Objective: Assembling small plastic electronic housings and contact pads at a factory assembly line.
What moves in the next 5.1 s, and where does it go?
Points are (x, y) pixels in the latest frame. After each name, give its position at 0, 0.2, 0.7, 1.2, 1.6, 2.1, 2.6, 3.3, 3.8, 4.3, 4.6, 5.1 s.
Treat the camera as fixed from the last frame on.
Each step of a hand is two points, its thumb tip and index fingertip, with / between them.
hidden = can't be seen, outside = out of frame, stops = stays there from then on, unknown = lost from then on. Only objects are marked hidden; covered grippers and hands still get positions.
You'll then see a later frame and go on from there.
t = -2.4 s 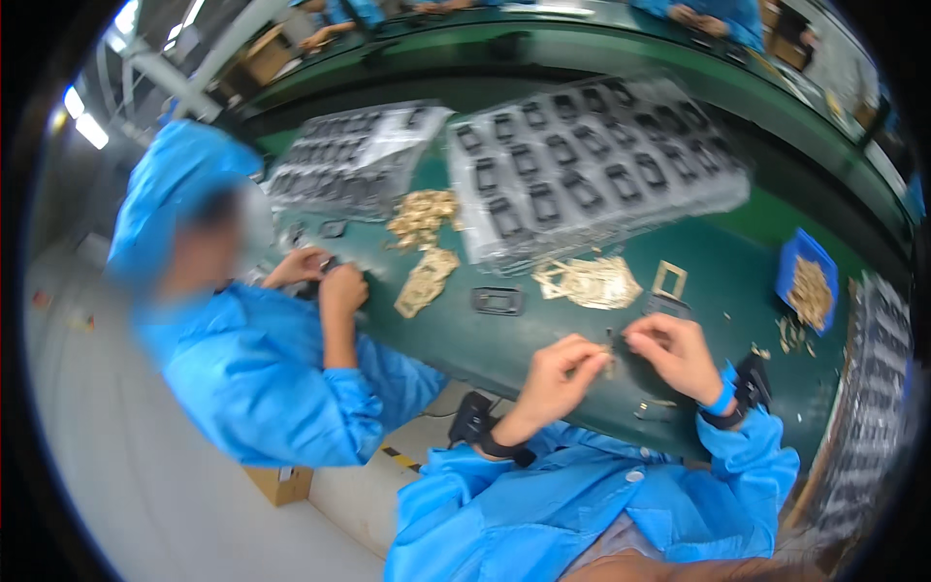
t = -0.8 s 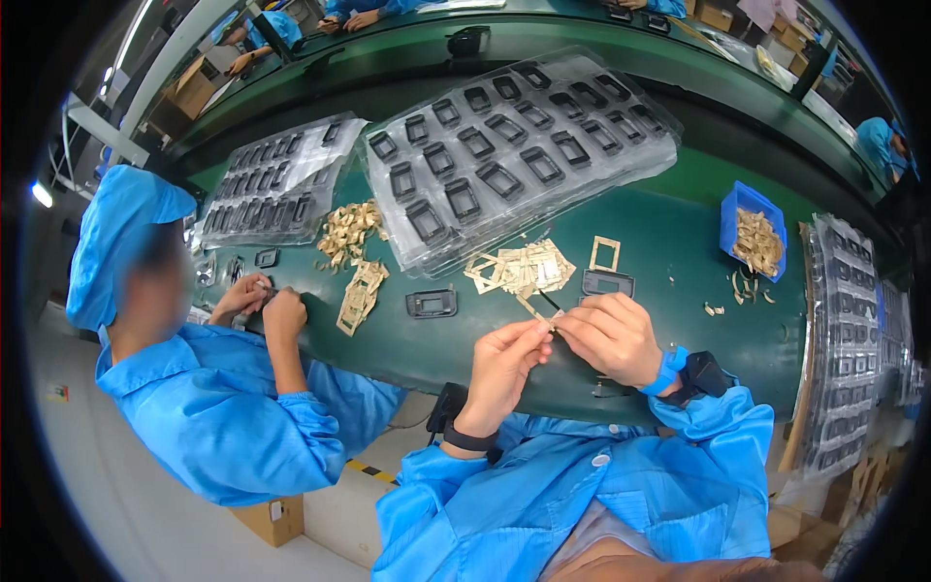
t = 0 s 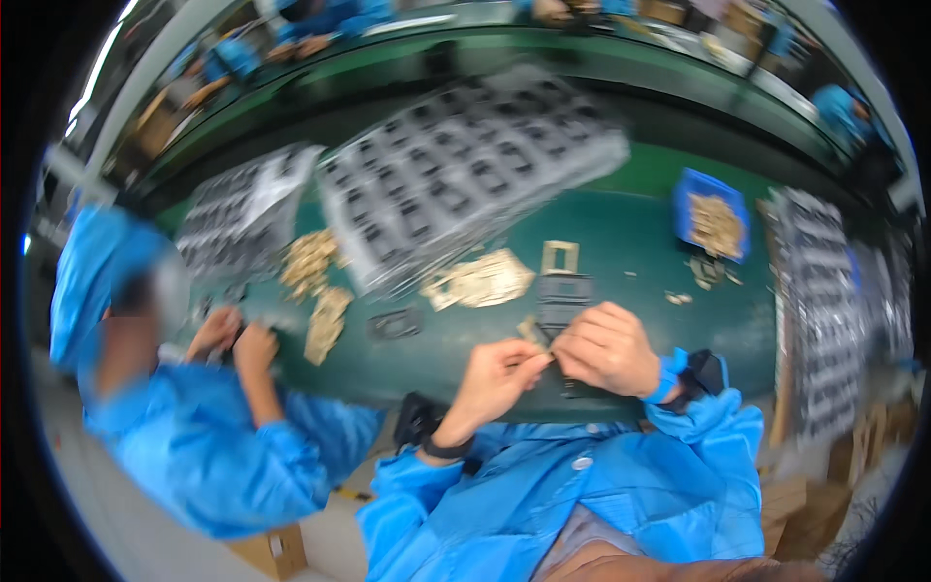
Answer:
black adhesive frame with tan backing: (537, 336) (553, 351) (561, 386) (551, 332) (547, 329) (551, 333) (556, 342) (570, 345) (586, 413) (593, 419) (592, 412) (612, 333)
tan backing paper strip: hidden hidden hidden hidden hidden (547, 333) (553, 342) (574, 366) hidden hidden hidden hidden
left hand: (545, 359)/(547, 361) (549, 377)/(550, 380) (549, 415)/(548, 416) (553, 353)/(553, 335) (546, 351)/(550, 344) (546, 353)/(551, 354) (548, 360)/(553, 359) (552, 358)/(561, 363) (547, 412)/(563, 411) (563, 426)/(574, 432) (568, 421)/(575, 430) (509, 362)/(514, 341)
right hand: (563, 355)/(564, 346) (679, 262)/(683, 260) (577, 371)/(569, 367) (579, 328)/(555, 333) (570, 337)/(558, 344) (572, 347)/(564, 337) (567, 360)/(568, 352) (581, 368)/(583, 356) (633, 341)/(633, 333) (593, 419)/(590, 413) (597, 419)/(594, 418) (623, 321)/(626, 328)

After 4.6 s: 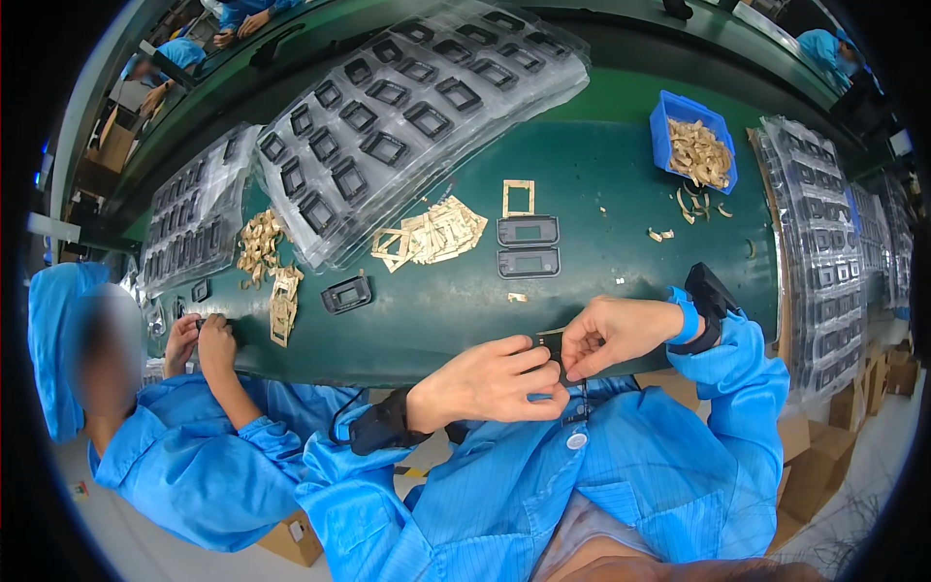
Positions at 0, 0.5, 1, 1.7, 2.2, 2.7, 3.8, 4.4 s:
black plastic housing: (528, 262) (528, 262) (524, 262) (463, 331) stops
black adhesive frame with tan backing: (567, 371) (586, 277) (573, 261) (510, 306) (483, 320) (483, 323) (483, 325) (475, 327)
left hand: (541, 381)/(548, 393) (474, 320)/(476, 296) (506, 287)/(504, 270) (461, 362)/(440, 333) (471, 356)/(451, 346) (475, 360)/(464, 343) stops
right hand: (572, 379)/(571, 377) (597, 263)/(601, 271) (582, 246)/(580, 253) (523, 288)/(522, 290) (497, 314)/(502, 319) (496, 315)/(504, 322) (500, 319)/(504, 322) (504, 337)/(478, 301)

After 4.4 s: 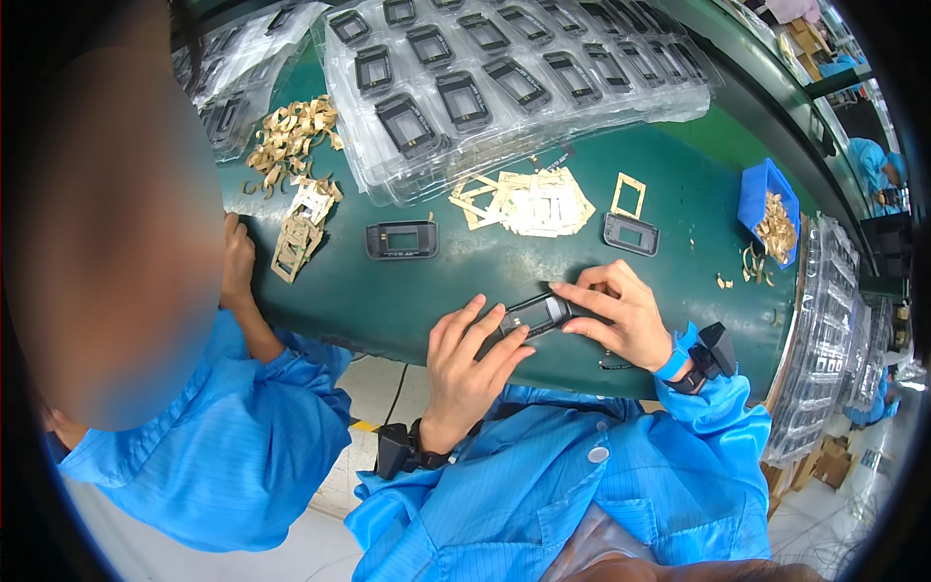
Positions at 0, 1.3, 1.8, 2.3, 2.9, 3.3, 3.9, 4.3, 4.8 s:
black plastic housing: (534, 316) (528, 313) (527, 310) (524, 311) (526, 308) (527, 310) (539, 300) (540, 303) (516, 296)
black adhesive frame with tan backing: (538, 313) (531, 313) (530, 310) (527, 312) (530, 309) (531, 310) (541, 302) (542, 305) (518, 299)
left hand: (523, 349)/(524, 330) (515, 342)/(544, 324) (518, 340)/(543, 320) (508, 341)/(546, 323) (518, 337)/(552, 316) (521, 337)/(549, 296) (519, 341)/(542, 317) (530, 348)/(552, 311) (516, 322)/(528, 286)
right hand: (568, 332)/(557, 288) (560, 327)/(542, 291) (560, 327)/(547, 294) (557, 326)/(543, 295) (560, 330)/(543, 294) (558, 331)/(540, 293) (560, 329)/(541, 293) (560, 328)/(544, 290) (542, 319)/(527, 277)

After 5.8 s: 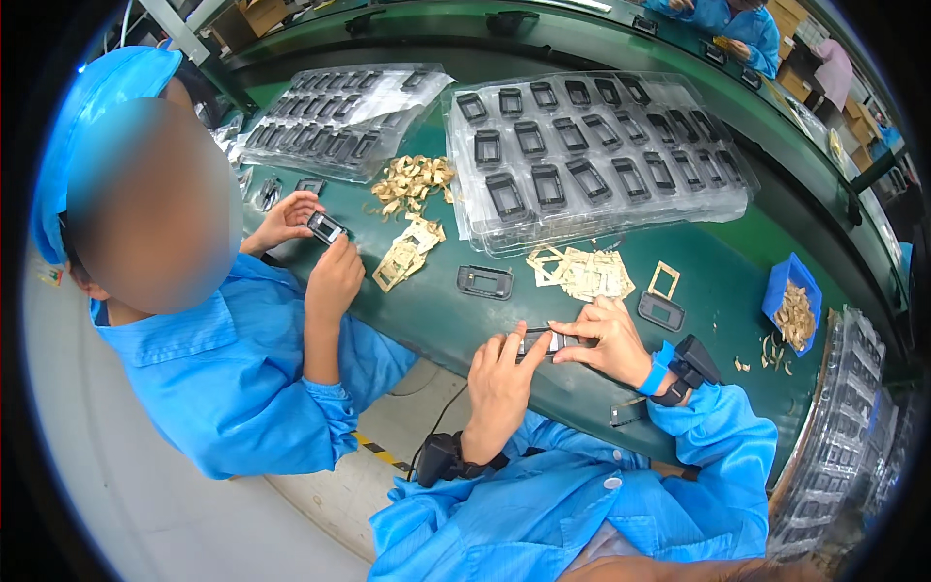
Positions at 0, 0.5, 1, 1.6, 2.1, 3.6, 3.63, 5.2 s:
black plastic housing: (547, 343) (547, 344) (544, 342) (544, 351) (543, 347) (630, 379) stops
black adhesive frame with tan backing: (548, 343) (549, 344) (545, 342) (545, 351) (543, 347) (630, 377) (631, 377) hidden
tan backing paper strip: hidden hidden hidden hidden hidden (633, 371) (633, 371) (683, 367)
left hand: (537, 359)/(548, 334) (534, 361)/(552, 335) (540, 359)/(536, 330) (538, 360)/(531, 325) (541, 360)/(540, 323) (613, 397)/(627, 372) (612, 396)/(626, 372) (624, 399)/(617, 364)
right hand: (556, 365)/(552, 327) (558, 368)/(553, 328) (563, 362)/(558, 350) (570, 356)/(565, 349) (564, 360)/(567, 349) (643, 401)/(642, 375) (645, 400)/(644, 376) (694, 375)/(697, 374)

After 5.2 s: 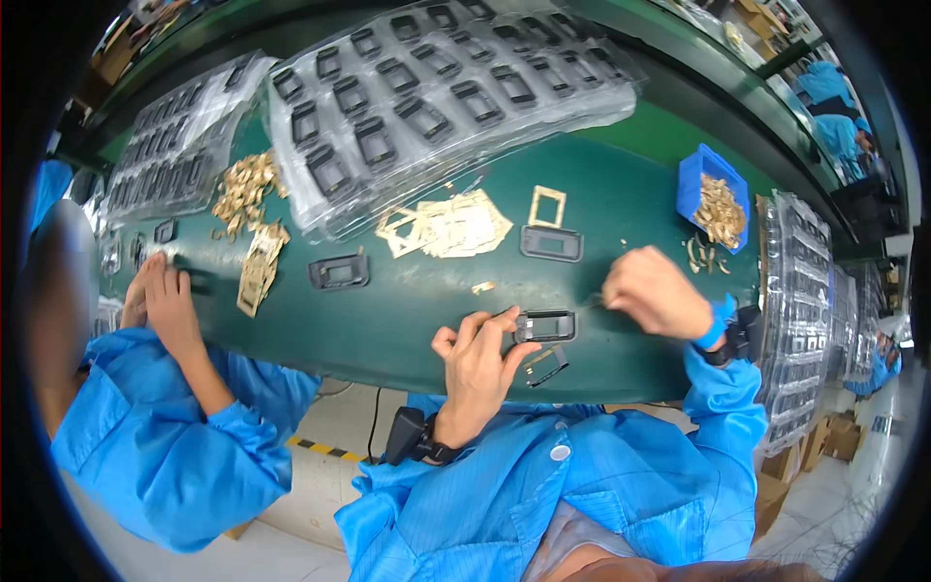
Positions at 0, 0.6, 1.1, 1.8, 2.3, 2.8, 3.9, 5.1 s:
left hand: (538, 350)/(516, 317) (529, 331)/(521, 300) (533, 319)/(531, 306) (533, 314)/(530, 306) (532, 314)/(529, 306) (518, 318)/(514, 311) (535, 342)/(531, 304) (522, 340)/(531, 314)
right hand: (612, 304)/(614, 303) (626, 284)/(633, 272) (548, 321)/(555, 309) (550, 316)/(555, 308) (550, 315)/(555, 308) (562, 310)/(566, 306) (554, 341)/(555, 309) (554, 345)/(549, 333)

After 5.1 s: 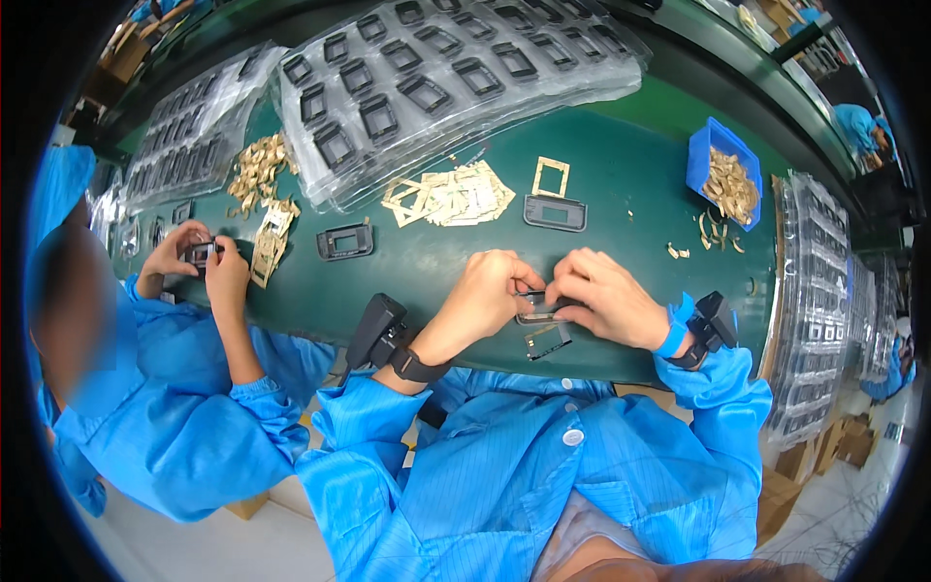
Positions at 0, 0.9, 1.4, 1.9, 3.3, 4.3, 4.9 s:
black plastic housing: (537, 304) (533, 300) (542, 304) (550, 304) (534, 292) (552, 295) (554, 289)
tan backing paper strip: (538, 316) (619, 272) (660, 248) hidden hidden hidden hidden
left hand: (529, 311)/(539, 285) (523, 289)/(536, 280) (525, 298)/(533, 282) (546, 320)/(546, 304) (530, 320)/(538, 306) (535, 320)/(526, 312) (539, 315)/(537, 289)
right hand: (560, 316)/(555, 303) (542, 324)/(535, 319) (670, 241)/(664, 241) (682, 234)/(678, 225) (562, 319)/(562, 305) (579, 324)/(575, 307) (576, 310)/(574, 303)

